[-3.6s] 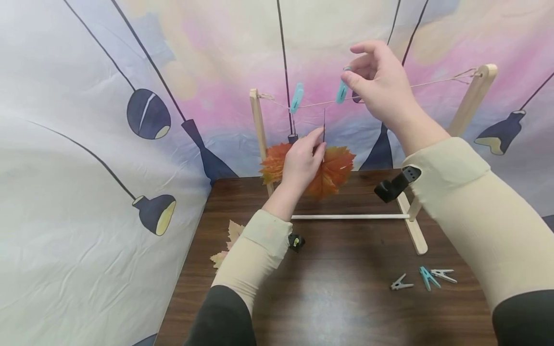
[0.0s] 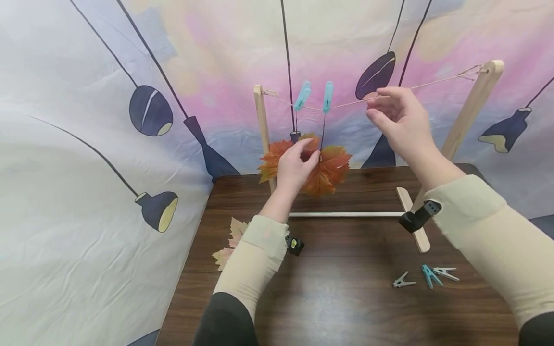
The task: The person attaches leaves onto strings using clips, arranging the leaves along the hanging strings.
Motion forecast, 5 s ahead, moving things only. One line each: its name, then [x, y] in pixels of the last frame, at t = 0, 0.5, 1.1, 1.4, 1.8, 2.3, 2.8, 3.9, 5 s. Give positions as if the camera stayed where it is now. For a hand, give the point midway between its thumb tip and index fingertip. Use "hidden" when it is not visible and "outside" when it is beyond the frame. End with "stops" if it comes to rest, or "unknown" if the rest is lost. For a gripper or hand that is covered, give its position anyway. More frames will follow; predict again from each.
left hand: [310, 145] [300, 156] [286, 167] [280, 176] [274, 189] [270, 203] [266, 213] [257, 241] [255, 271]
right hand: [366, 101] [394, 127] [402, 155] [404, 169] [409, 187] [408, 205] [403, 221] [404, 244] [409, 272]

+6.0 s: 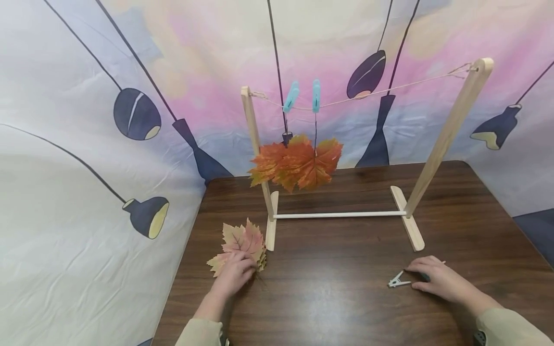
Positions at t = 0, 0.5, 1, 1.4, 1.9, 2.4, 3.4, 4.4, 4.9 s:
orange maple leaf: [238, 246] [236, 243] [234, 241] [223, 239] [228, 232] [231, 229] [262, 233] [295, 230] [309, 226]
gray clothespin: [398, 282] [398, 282] [398, 282] [395, 281] [395, 278] [396, 267] [406, 240] [412, 205] [407, 191]
left hand: [247, 271] [244, 261] [239, 255] [228, 244] [215, 230] [212, 221] [234, 208] [271, 194] [288, 186]
right hand: [403, 280] [402, 278] [400, 279] [398, 280] [398, 279] [397, 269] [407, 240] [410, 197] [406, 183]

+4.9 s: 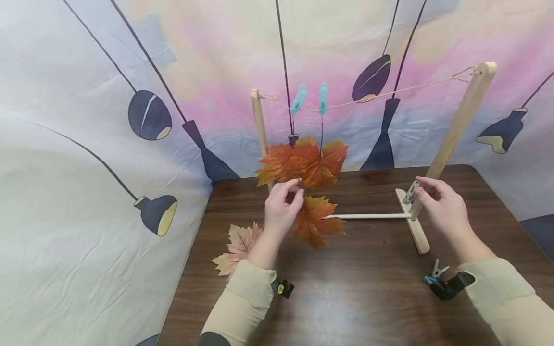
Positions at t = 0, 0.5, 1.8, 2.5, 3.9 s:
orange maple leaf: [316, 220] [326, 217] [341, 199] [352, 190] [364, 175]
gray clothespin: [411, 192] [418, 184] [405, 133] [397, 103] [373, 81]
left hand: [294, 185] [305, 183] [331, 164] [340, 150] [350, 129]
right hand: [411, 184] [417, 174] [400, 120] [392, 97] [370, 61]

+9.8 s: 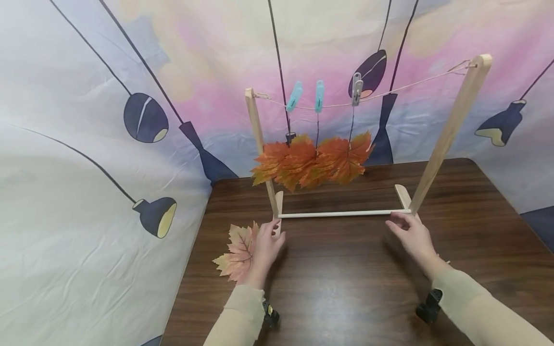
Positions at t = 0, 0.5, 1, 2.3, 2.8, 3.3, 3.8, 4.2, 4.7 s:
pinkish maple leaf: [238, 252] [238, 252] [238, 252] [244, 244] [243, 243] [244, 240] [246, 236] [250, 234] [256, 240]
left hand: [275, 227] [265, 235] [252, 246] [252, 259] [253, 260] [252, 255] [246, 240] [242, 229] [247, 224]
right hand: [384, 219] [395, 225] [405, 229] [429, 244] [430, 256] [433, 266] [439, 280] [435, 283] [432, 277]

